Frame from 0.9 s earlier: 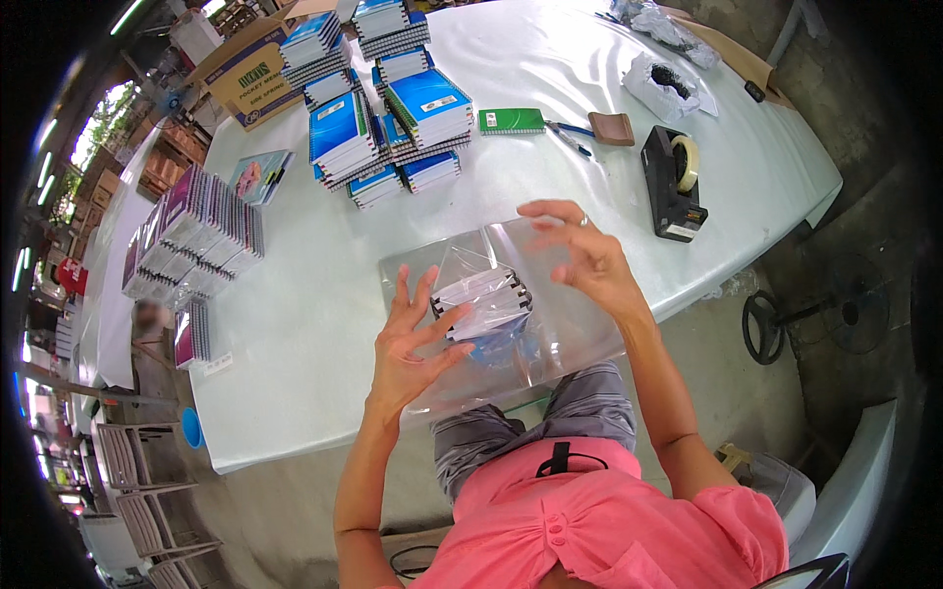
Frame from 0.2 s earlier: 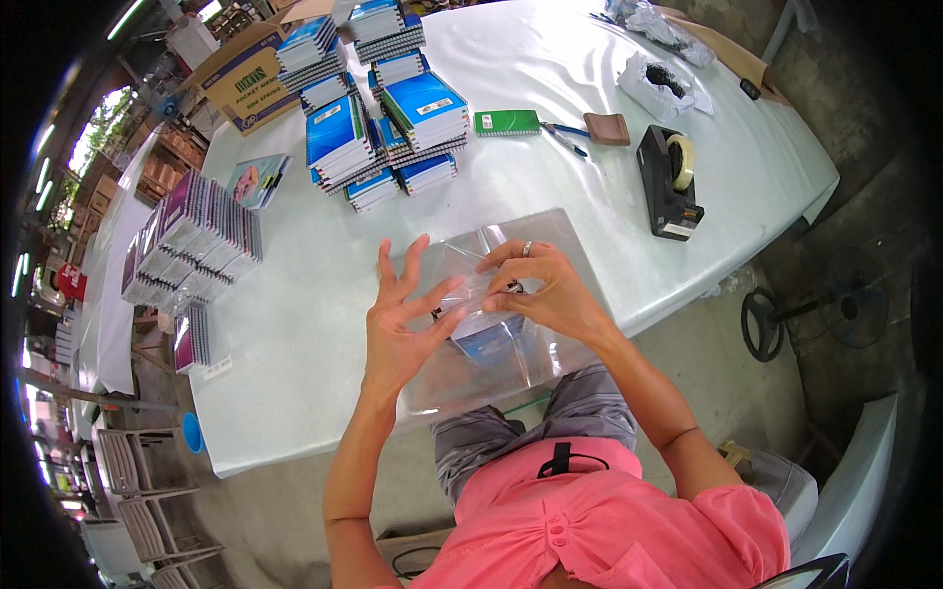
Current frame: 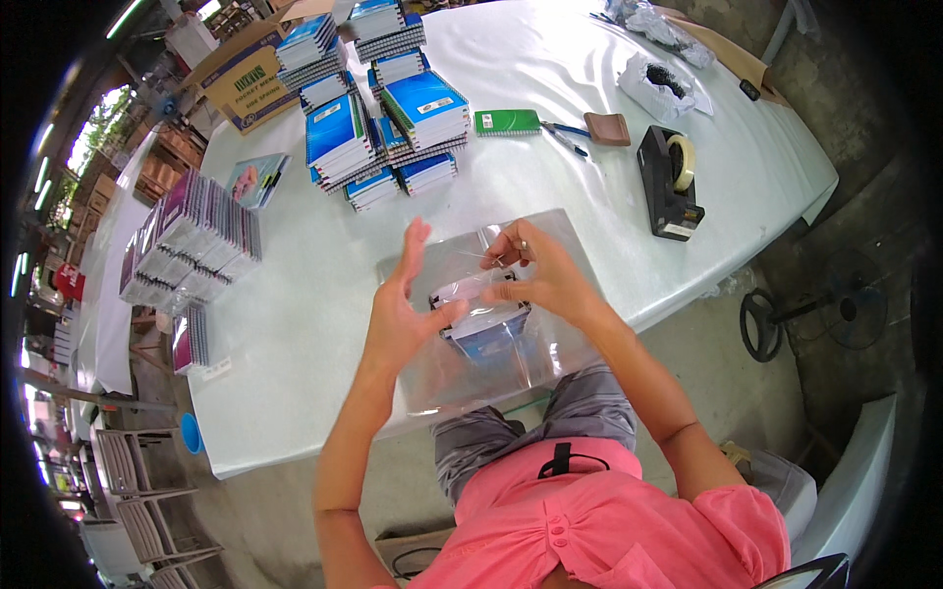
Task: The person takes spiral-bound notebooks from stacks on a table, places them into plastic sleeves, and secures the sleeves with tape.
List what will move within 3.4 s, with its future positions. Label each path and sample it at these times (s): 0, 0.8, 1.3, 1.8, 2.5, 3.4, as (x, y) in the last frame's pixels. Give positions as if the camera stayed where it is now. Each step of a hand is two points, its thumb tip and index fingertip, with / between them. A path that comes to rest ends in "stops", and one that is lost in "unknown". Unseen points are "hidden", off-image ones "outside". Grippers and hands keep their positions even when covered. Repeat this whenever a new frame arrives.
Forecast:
plastic-wrapped bundle of blue spiral notebooks: (483, 314) (488, 327) (496, 322) (496, 323) (489, 321) (510, 352)
piece of clear tape: hidden hidden hidden (689, 230) (489, 350) hidden
left hand: (462, 289)/(433, 237) (457, 364)/(474, 283) (461, 350)/(481, 295) (452, 351)/(475, 295) (456, 350)/(480, 294) (498, 395)/(519, 314)
right hand: (486, 294)/(494, 272) (517, 321)/(484, 305) (692, 185)/(695, 191) (703, 219)/(695, 217) (490, 344)/(491, 364) (535, 345)/(515, 351)

